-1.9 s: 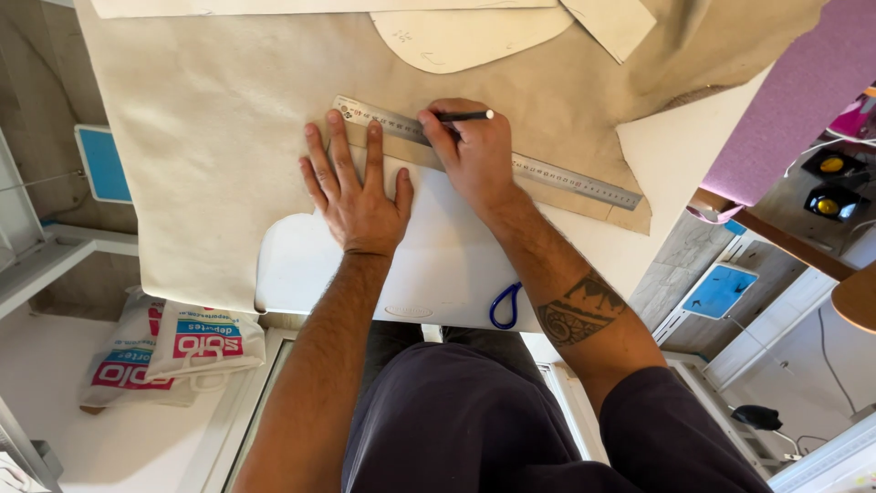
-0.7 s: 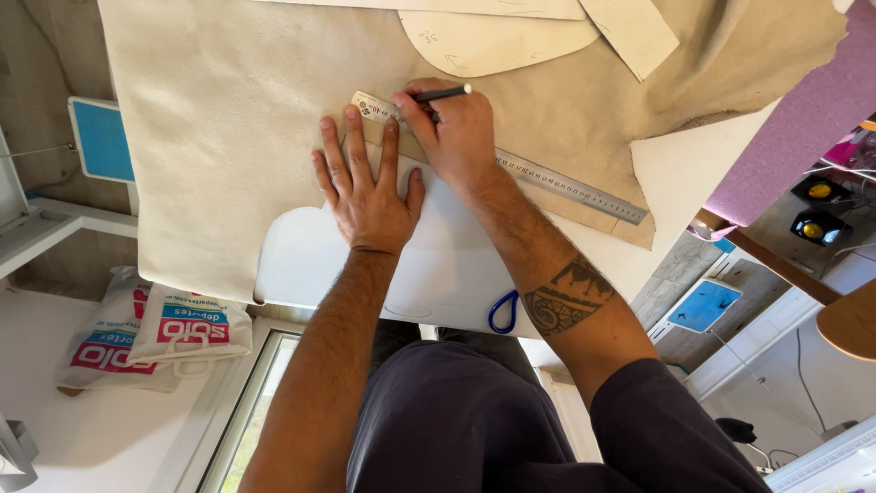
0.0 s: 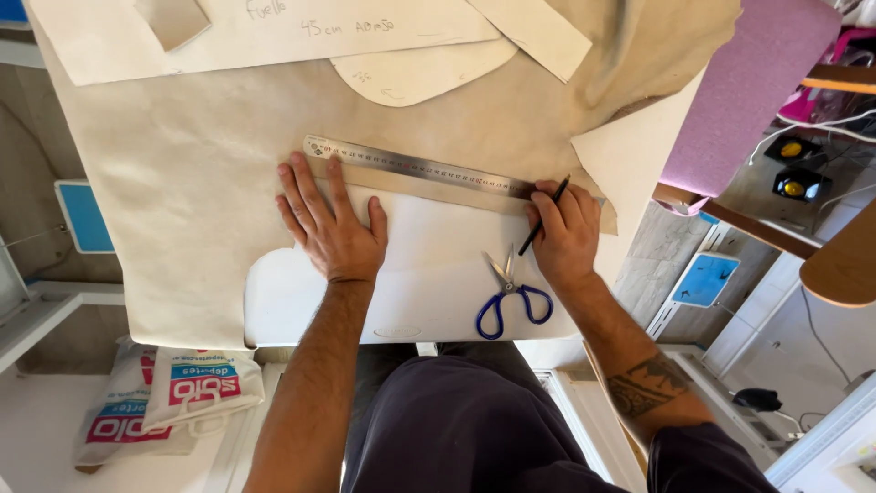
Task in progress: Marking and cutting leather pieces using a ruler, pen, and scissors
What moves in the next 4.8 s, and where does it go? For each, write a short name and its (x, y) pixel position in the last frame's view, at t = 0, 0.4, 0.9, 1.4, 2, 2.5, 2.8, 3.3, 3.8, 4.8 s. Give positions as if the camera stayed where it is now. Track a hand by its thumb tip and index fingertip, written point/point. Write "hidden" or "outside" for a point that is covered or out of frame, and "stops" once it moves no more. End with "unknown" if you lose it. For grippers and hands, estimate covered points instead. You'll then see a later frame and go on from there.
metal ruler: (431, 170) (445, 187) (558, 56) hidden hidden outside outside outside hidden hidden
black pen: (545, 215) (543, 212) (536, 141) (525, 39) (525, 39) (525, 39) (525, 39) (525, 39) hidden hidden
blue-handled scissors: (509, 288) (509, 288) (509, 288) (509, 288) (516, 291) (542, 335) (570, 331) (589, 321) (589, 270) (579, 263)
large beige leather sheet: (315, 116) (315, 116) (315, 116) (315, 116) (315, 116) (315, 116) (315, 116) (315, 116) (399, 121) (418, 124)
left hand: (376, 195)/(334, 157) (378, 197)/(322, 162) (374, 193)/(327, 159) (380, 195)/(336, 158) (387, 192)/(341, 157) (393, 208)/(345, 169) (496, 247)/(475, 217) (527, 204)/(520, 209) (568, 220)/(555, 216) (572, 231)/(561, 223)
right hand: (526, 200)/(534, 196) (529, 203)/(533, 198) (582, 79)/(583, 73) (590, 80)/(590, 95) (501, 318)/(537, 293) (530, 364)/(559, 323) (545, 360)/(567, 313) (579, 335)/(573, 308) (584, 277)/(559, 270) (574, 264)/(553, 271)

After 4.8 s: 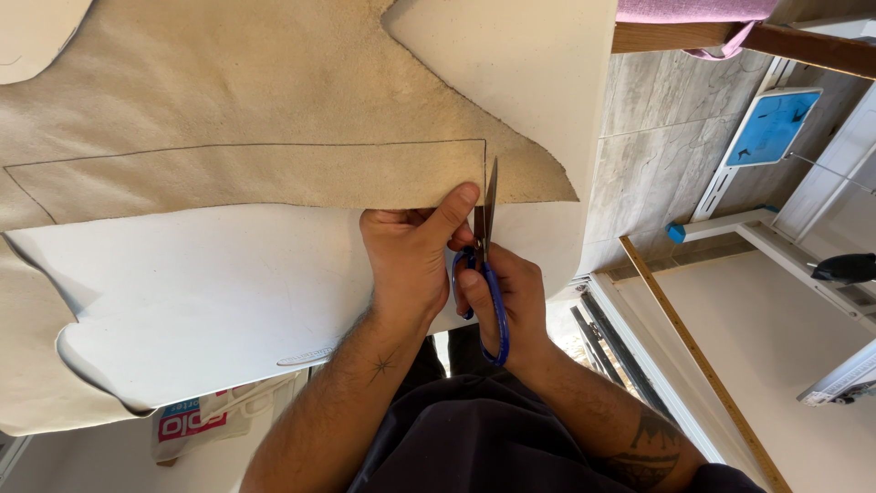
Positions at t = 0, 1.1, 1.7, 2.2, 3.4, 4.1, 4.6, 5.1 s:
blue-handled scissors: (483, 256) (484, 254) (487, 254) (486, 253) (488, 246) (566, 238) (587, 193) (557, 166)
large beige leather sheet: (178, 96) (185, 99) (185, 105) (186, 105) (184, 108) (178, 119) stops
left hand: (475, 197)/(458, 185) (472, 197)/(455, 181) (474, 198)/(456, 184) (475, 198)/(459, 189) (474, 206)/(454, 185) (458, 179)/(450, 219) (469, 165)/(468, 216) (474, 189)/(470, 204)
right hand: (468, 264)/(449, 274) (468, 265)/(447, 268) (470, 258)/(452, 259) (468, 260)/(449, 260) (471, 249)/(455, 263) (560, 270)/(540, 245) (588, 232)/(561, 215) (561, 214)/(580, 199)

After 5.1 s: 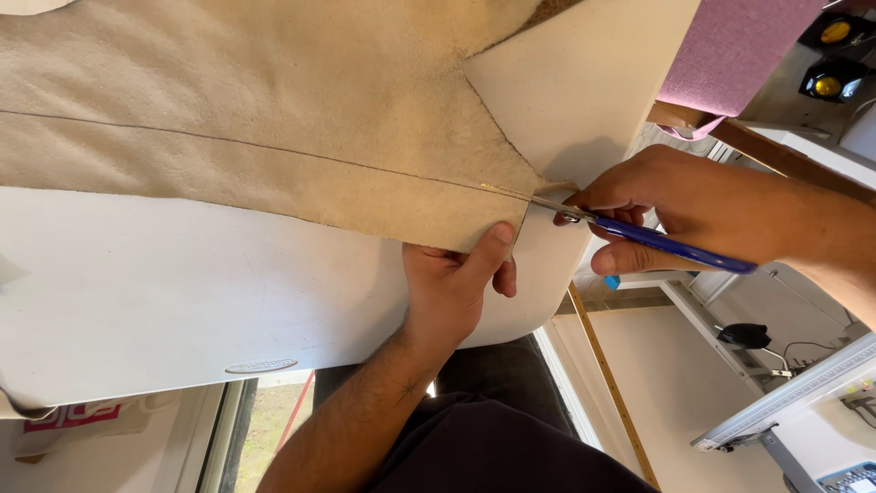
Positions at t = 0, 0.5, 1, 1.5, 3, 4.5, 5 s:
blue-handled scissors: (600, 220) (599, 217) (599, 217) (605, 214) (589, 208) (580, 207) (555, 199)
large beige leather sheet: (199, 82) (192, 84) (188, 84) (184, 85) (158, 74) (152, 80) (156, 83)
right hand: (590, 267)/(601, 252) (584, 265)/(609, 249) (588, 263)/(618, 247) (591, 259)/(634, 240) (580, 255)/(582, 221) (562, 247)/(602, 224) (541, 255)/(553, 224)

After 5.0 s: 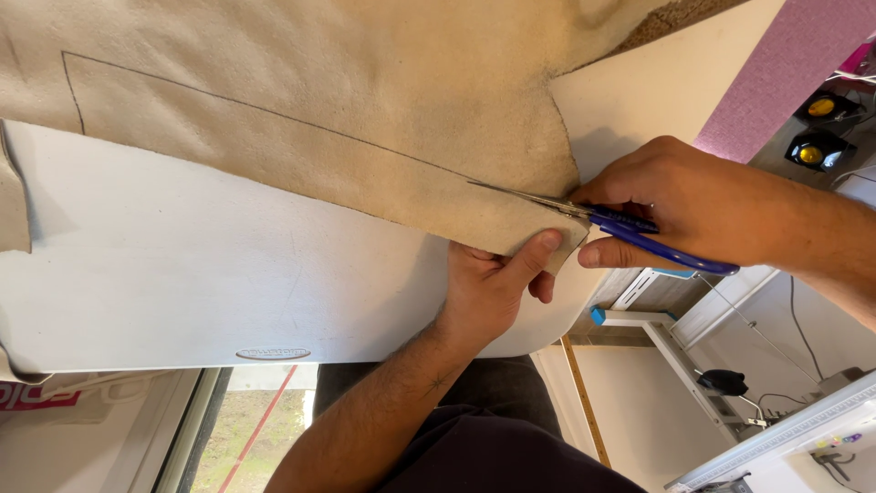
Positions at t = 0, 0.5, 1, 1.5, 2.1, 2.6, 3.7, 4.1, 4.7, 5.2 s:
blue-handled scissors: (597, 216) (596, 218) (578, 214) (583, 212) (583, 208) (565, 200) (544, 193) (550, 192) (524, 185) (528, 185)
large beige leather sheet: (246, 62) (247, 61) (249, 62) (239, 62) (234, 48) (229, 45) (221, 49) (219, 49) (212, 52) (205, 49)
left hand: (554, 235)/(553, 245) (554, 236)/(557, 244) (558, 237)/(560, 254) (562, 237)/(562, 270) (464, 209)/(440, 274) (471, 211)/(452, 280) (477, 214)/(458, 284) (479, 215)/(459, 286) (483, 215)/(467, 284) (482, 216)/(468, 286)
right hand: (581, 266)/(589, 241) (579, 257)/(601, 235) (565, 262)/(568, 234) (566, 255)/(598, 230) (567, 248)/(600, 229) (550, 248)/(590, 221) (529, 234)/(573, 210) (532, 225)/(582, 210) (508, 228)/(565, 201) (511, 224)/(568, 201)

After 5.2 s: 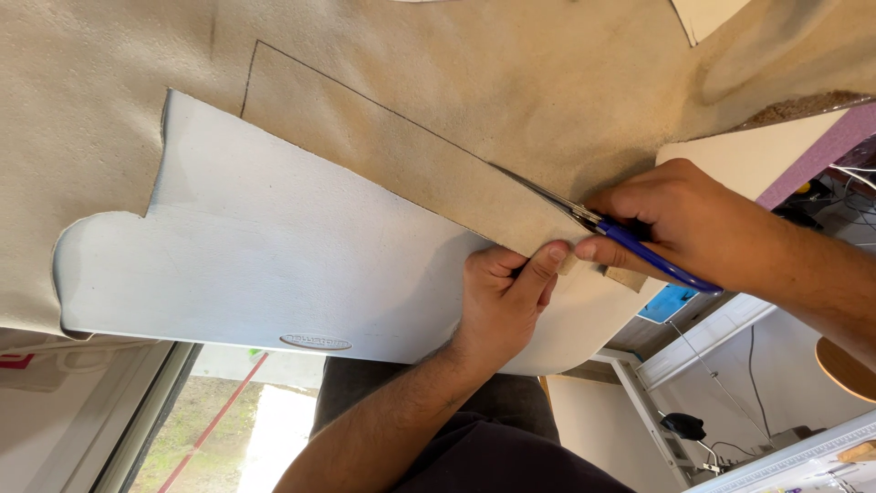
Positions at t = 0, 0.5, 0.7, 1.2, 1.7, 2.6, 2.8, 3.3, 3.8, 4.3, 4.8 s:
blue-handled scissors: (600, 223) (581, 215) (582, 214) (567, 204) (564, 200) (533, 186) (529, 185) (518, 175) (502, 167) (495, 160) (483, 151)
large beige leather sheet: (342, 52) (328, 48) (324, 42) (315, 41) (305, 37) (289, 33) (290, 34) (297, 29) (303, 31) (309, 32) (315, 34)
left hand: (562, 244)/(535, 306) (565, 243)/(535, 306) (565, 246)/(536, 306) (565, 251)/(539, 306) (568, 251)/(542, 306) (576, 253)/(543, 304) (577, 254)/(541, 305) (581, 251)/(545, 301) stops
right hand: (580, 255)/(632, 243) (560, 249)/(606, 237) (564, 243)/(608, 235) (547, 238)/(608, 224) (541, 228)/(603, 221) (510, 212)/(566, 207) (508, 211)/(570, 203) (494, 200)/(558, 194) (480, 193)/(545, 183) (469, 184)/(538, 172) (458, 176)/(521, 168)

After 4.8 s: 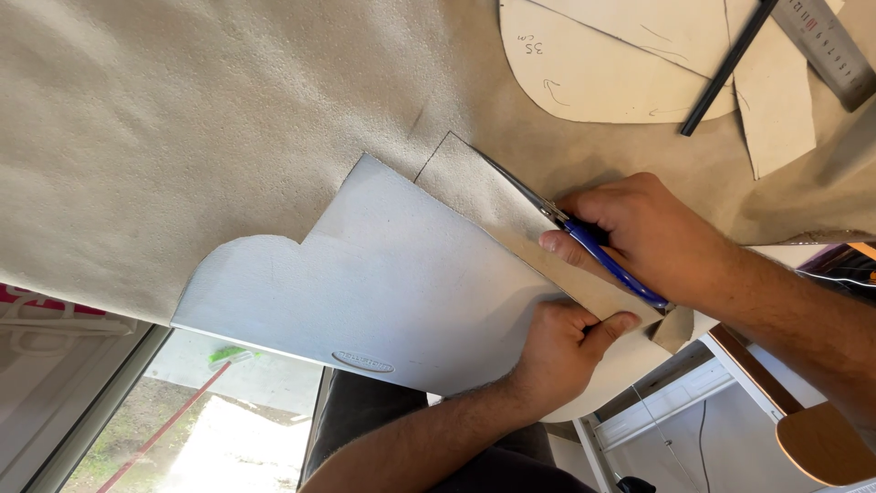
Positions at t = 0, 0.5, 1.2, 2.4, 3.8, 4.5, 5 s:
blue-handled scissors: (567, 223) (558, 216) (555, 212) (662, 372) (375, 244) stops
large beige leather sheet: (431, 99) (437, 99) (438, 98) (411, 80) (406, 59) stops
left hand: (632, 318)/(582, 347) (633, 317)/(585, 348) (634, 316)/(588, 347) (590, 322)/(578, 320) (405, 164)/(399, 174) stops
right hand: (544, 240)/(595, 242) (536, 237)/(590, 237) (533, 227)/(585, 234) (631, 389)/(613, 340) (355, 240)/(314, 277) (360, 232)/(319, 280) (362, 237)/(321, 272)

